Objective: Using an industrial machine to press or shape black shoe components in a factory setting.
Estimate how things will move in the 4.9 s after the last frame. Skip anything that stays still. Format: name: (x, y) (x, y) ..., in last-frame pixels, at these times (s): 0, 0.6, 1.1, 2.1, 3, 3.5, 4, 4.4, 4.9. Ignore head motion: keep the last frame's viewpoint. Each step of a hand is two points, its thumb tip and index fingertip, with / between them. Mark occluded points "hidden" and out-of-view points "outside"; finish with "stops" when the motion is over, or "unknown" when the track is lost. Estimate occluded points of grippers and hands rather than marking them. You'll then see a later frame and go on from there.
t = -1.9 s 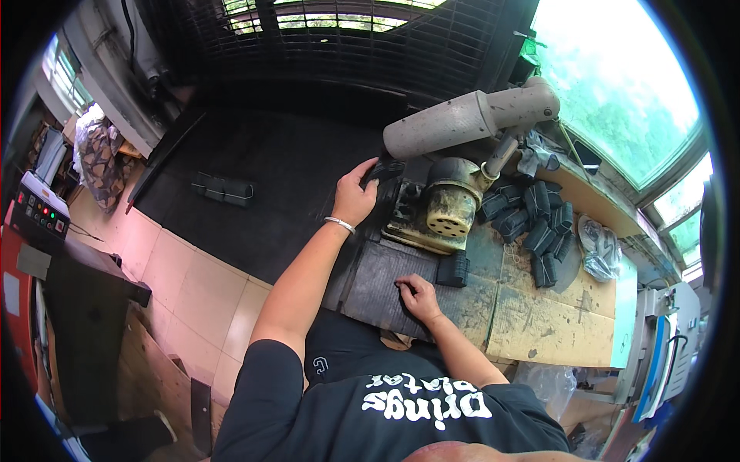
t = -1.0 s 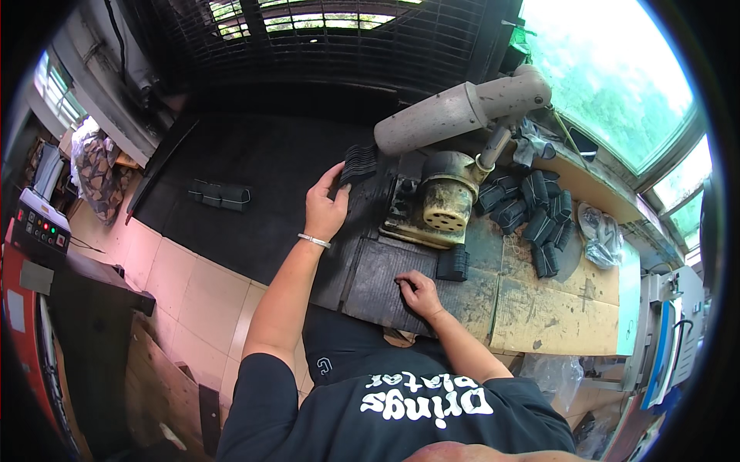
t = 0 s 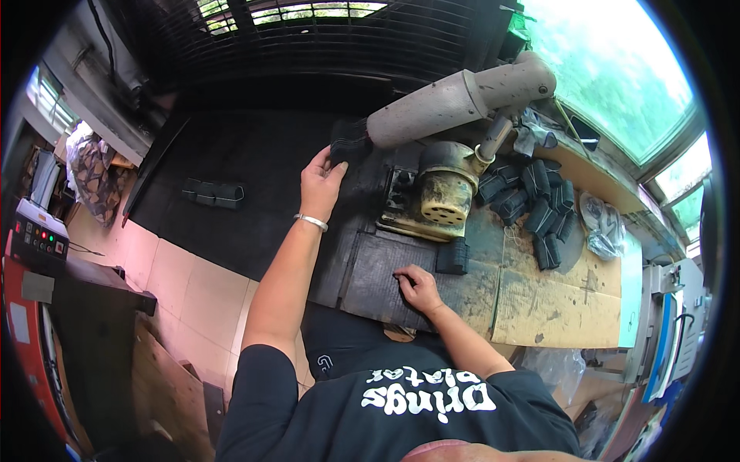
stack of black shoe pieces: (349, 141) (347, 149) (381, 246) (379, 255) (388, 246) (374, 235) (363, 180) (368, 139) (366, 135)
left hand: (346, 164)/(340, 144) (343, 174)/(341, 153) (365, 259)/(370, 235) (372, 268)/(371, 240) (382, 264)/(372, 235) (374, 256)/(377, 244) (361, 197)/(356, 179) (371, 157)/(362, 139) (373, 154)/(364, 135)
right hand: (403, 278)/(399, 273) (403, 279)/(399, 274) (394, 262)/(398, 235) (384, 274)/(391, 244) (388, 261)/(394, 243) (382, 253)/(380, 237) (402, 267)/(402, 255) (403, 274)/(399, 271) (403, 274)/(399, 270)

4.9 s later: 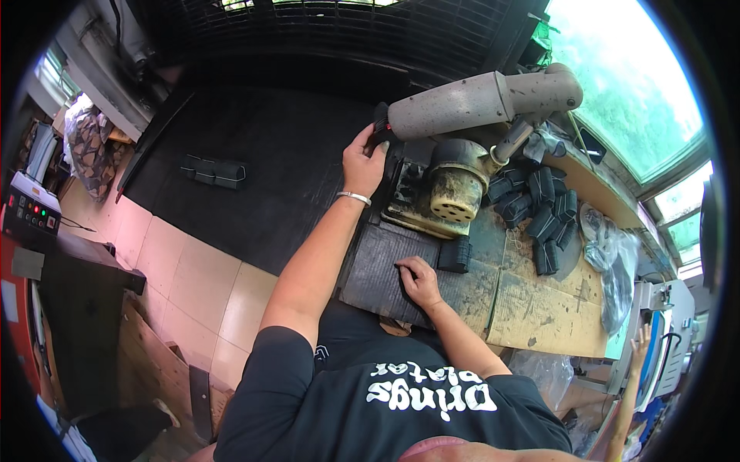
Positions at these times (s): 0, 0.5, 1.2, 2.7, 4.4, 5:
stack of black shoe pieces: (380, 125) (371, 121) (380, 129) (387, 149) (381, 145) (365, 144)
left hand: (387, 144)/(378, 124) (372, 143)/(361, 123) (385, 148)/(374, 129) (385, 159)/(376, 137) (370, 162)/(366, 141) (361, 163)/(356, 141)

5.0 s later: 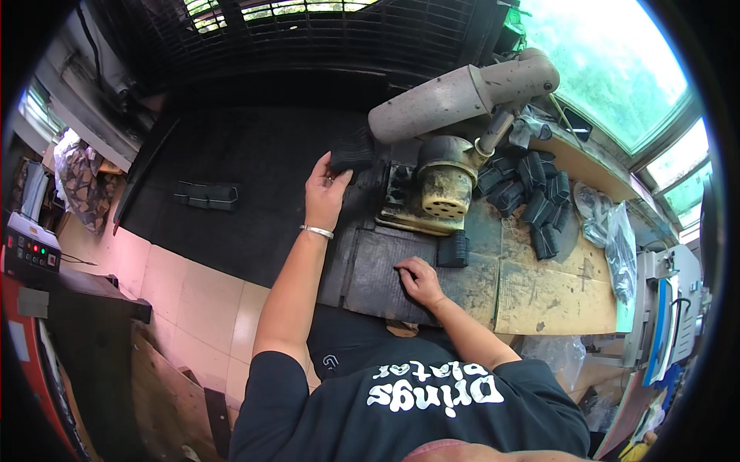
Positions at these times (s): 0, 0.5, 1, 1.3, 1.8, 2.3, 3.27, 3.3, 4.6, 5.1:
stack of black shoe pieces: (350, 152) (351, 135) (374, 221) (388, 253) (388, 262) (332, 248) stops
stack of black shoe pieces: (452, 254) (452, 254) (452, 254) (452, 254) (452, 254) (452, 254) (450, 251) (450, 251) (446, 277) (435, 276)
left hand: (349, 172)/(341, 151) (356, 150)/(349, 137) (377, 237)/(370, 213) (384, 266)/(366, 238) (384, 273)/(379, 245) (325, 250)/(314, 239) (435, 270)/(433, 239) (435, 269)/(433, 238) (427, 281)/(440, 256) (426, 291)/(426, 262)
right hand: (404, 271)/(400, 268) (404, 271)/(400, 268) (396, 254)/(405, 221) (395, 266)/(403, 234) (393, 276)/(397, 251) (440, 277)/(451, 258) (453, 268)/(463, 255) (453, 267)/(464, 253) (448, 287)/(454, 270) (436, 292)/(450, 267)

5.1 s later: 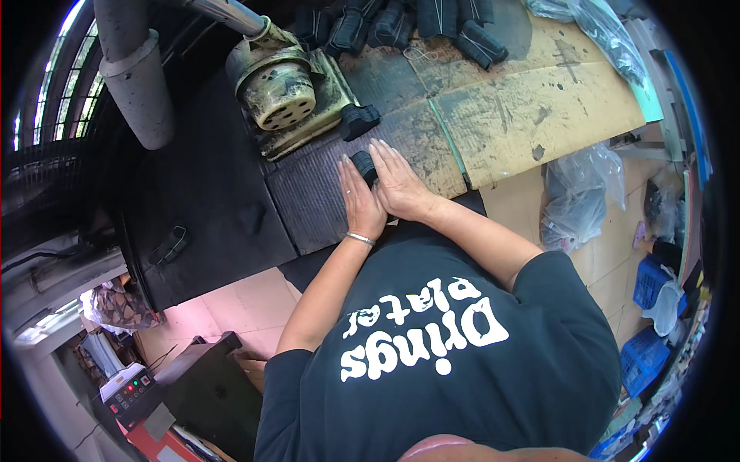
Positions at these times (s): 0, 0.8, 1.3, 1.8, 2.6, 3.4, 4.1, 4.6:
stack of black shoe pieces: (364, 167) (353, 162) (341, 172) (328, 189) (175, 149) (167, 136) (161, 149) (158, 156)
left hand: (374, 184)/(348, 159) (356, 181)/(351, 163) (343, 188)/(333, 171) (320, 208)/(321, 191) (183, 163)/(185, 158) (178, 147)/(179, 141) (173, 161)/(173, 157) (172, 169)/(171, 168)
right hand: (382, 181)/(374, 147) (366, 181)/(359, 161) (355, 181)/(354, 165) (332, 191)/(333, 186) (349, 172)/(347, 170) stops

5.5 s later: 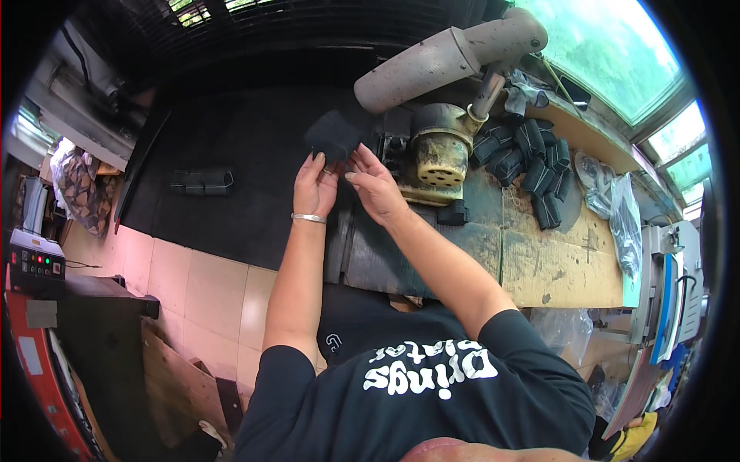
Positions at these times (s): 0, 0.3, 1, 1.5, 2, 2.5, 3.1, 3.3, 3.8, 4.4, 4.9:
stack of black shoe pieces: (332, 136) (326, 109) (343, 114) (354, 127) (354, 124) (338, 106) (346, 111) (352, 117) (364, 132) (334, 97) (347, 107)
left hand: (319, 155)/(324, 142) (313, 128)/(319, 114) (326, 134)/(334, 119) (333, 144)/(341, 131) (335, 141)/(342, 126) (322, 122)/(330, 112) (328, 126)/(338, 115) (333, 131)/(342, 119) (341, 143)/(350, 131) (320, 114)/(324, 108) (333, 123)/(340, 116)
right hand: (348, 178)/(344, 142) (337, 154)/(336, 115) (352, 162)/(352, 123) (361, 173)/(361, 135) (365, 166)/(364, 133) (352, 147)/(352, 117) (358, 153)/(357, 122) (363, 157)/(362, 127) (374, 168)/(373, 143) (398, 226)/(389, 213) (410, 246)/(402, 241)

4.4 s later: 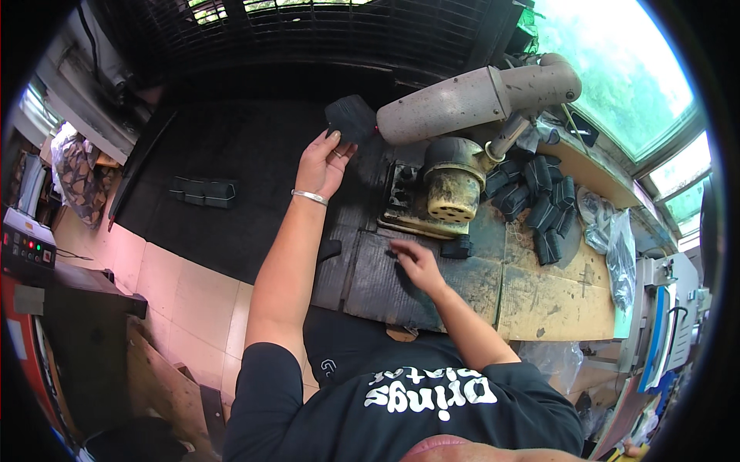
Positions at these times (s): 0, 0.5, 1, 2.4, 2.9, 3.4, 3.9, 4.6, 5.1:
stack of black shoe pieces: (350, 120) (363, 132) (376, 154) (361, 121) (370, 135) (378, 149) (382, 149) (370, 127) (358, 117)
left hand: (335, 136)/(340, 131) (347, 147)/(355, 140) (357, 163)/(363, 153) (349, 136)/(355, 130) (357, 149)/(362, 140) (362, 160)/(365, 146) (368, 158)/(367, 142) (358, 138)/(356, 125) (346, 131)/(351, 122)
right hand: (402, 256)/(393, 242) (412, 276)/(404, 271) stops

